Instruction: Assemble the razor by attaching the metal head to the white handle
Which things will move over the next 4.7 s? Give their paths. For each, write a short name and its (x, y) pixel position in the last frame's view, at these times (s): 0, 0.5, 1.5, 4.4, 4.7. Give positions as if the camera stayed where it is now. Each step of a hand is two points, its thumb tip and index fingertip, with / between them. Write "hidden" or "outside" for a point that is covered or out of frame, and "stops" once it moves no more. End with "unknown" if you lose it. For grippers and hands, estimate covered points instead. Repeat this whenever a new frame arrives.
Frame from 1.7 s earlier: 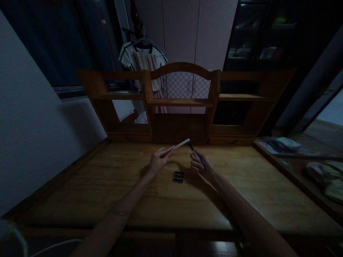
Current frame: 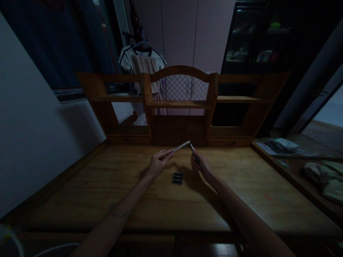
white toothbrush: (175, 150) (174, 150) (171, 147) (154, 185) (154, 185)
right hand: (194, 149)/(196, 159) (195, 150)/(195, 159) (190, 155)/(189, 157) (195, 158)/(194, 159) (194, 158)/(194, 159)

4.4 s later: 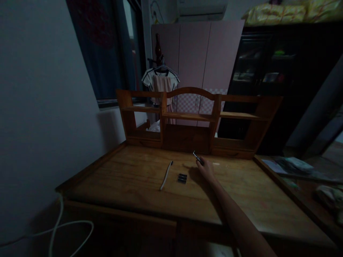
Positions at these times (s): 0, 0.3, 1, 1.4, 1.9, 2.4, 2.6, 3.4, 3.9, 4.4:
black and silver razor handle: (198, 158) (198, 158) (194, 158) (195, 158) (195, 158) (196, 157) (193, 159) (193, 161) stops
razor blade cartridge: (182, 181) (182, 181) (182, 181) (183, 181) (183, 182) (181, 153) (185, 157) (186, 159) stops
right hand: (198, 162)/(197, 163) (198, 161)/(197, 163) (194, 160)/(194, 164) (194, 160)/(195, 164) (194, 160)/(195, 164) (194, 157)/(195, 163) (191, 159)/(193, 166) (190, 160)/(193, 168) (190, 161)/(193, 169) (189, 163)/(191, 170)

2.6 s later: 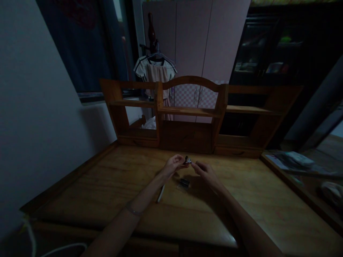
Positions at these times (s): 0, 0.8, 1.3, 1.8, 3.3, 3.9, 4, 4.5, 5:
left hand: (185, 160)/(184, 160) (186, 165)/(189, 158) (185, 166)/(189, 159) (185, 166)/(188, 160) (184, 167)/(188, 160) (186, 166)/(189, 160) stops

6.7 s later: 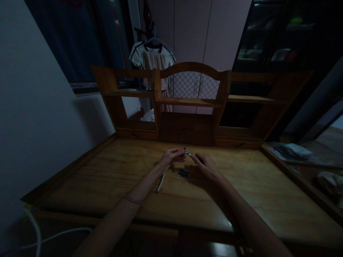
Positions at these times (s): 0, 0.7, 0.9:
left hand: (184, 152)/(185, 153) (181, 148)/(184, 152) (175, 146)/(176, 149)

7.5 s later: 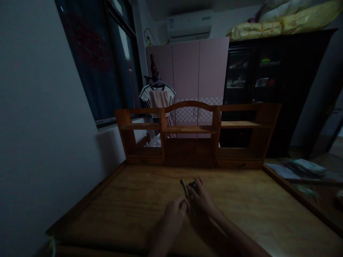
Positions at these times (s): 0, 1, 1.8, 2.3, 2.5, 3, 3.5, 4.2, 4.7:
black and silver razor handle: (195, 187) (198, 185) (201, 178) (202, 178) (203, 177) (203, 180) (204, 180) (209, 172) (211, 174)
razor blade cartridge: hidden (191, 181) (192, 173) (194, 173) (195, 172) (194, 176) (194, 177) (193, 176) (197, 192)
right hand: (193, 187)/(193, 178) (199, 188)/(195, 183) (203, 183)/(202, 180) (202, 178)/(202, 182) (203, 177)/(201, 182) (201, 179)/(203, 185) (201, 179)/(204, 185) (208, 173)/(209, 179) (208, 173)/(211, 179)

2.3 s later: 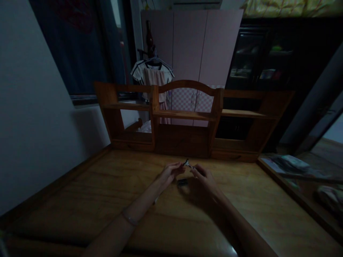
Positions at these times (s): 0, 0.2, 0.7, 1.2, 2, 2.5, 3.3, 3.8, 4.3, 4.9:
white toothbrush: (156, 199) (156, 199) (156, 199) (156, 199) (156, 199) hidden hidden (175, 167) (176, 155) (183, 161)
black and silver razor handle: (194, 169) (195, 167) (195, 171) (196, 171) (203, 163) (204, 165) (204, 164) (204, 163) (202, 162) (205, 166)
razor blade cartridge: (186, 163) (187, 162) (185, 166) (186, 167) (184, 166) (187, 184) (183, 188) stops
left hand: (181, 165)/(184, 164) (179, 162)/(183, 162) (184, 165)/(187, 166) (184, 166)/(189, 167) (184, 168)/(184, 166) (187, 185)/(185, 184) (181, 183)/(177, 174) (174, 168)/(173, 173) (174, 162)/(176, 166) (182, 167)/(184, 166)
right hand: (194, 169)/(193, 173) (195, 168)/(193, 173) (193, 170)/(194, 177) (193, 170)/(196, 177) (201, 164)/(202, 170) (202, 164)/(204, 170) (202, 165)/(204, 167) (205, 167)/(203, 166) (201, 165)/(199, 164) (205, 163)/(202, 168)

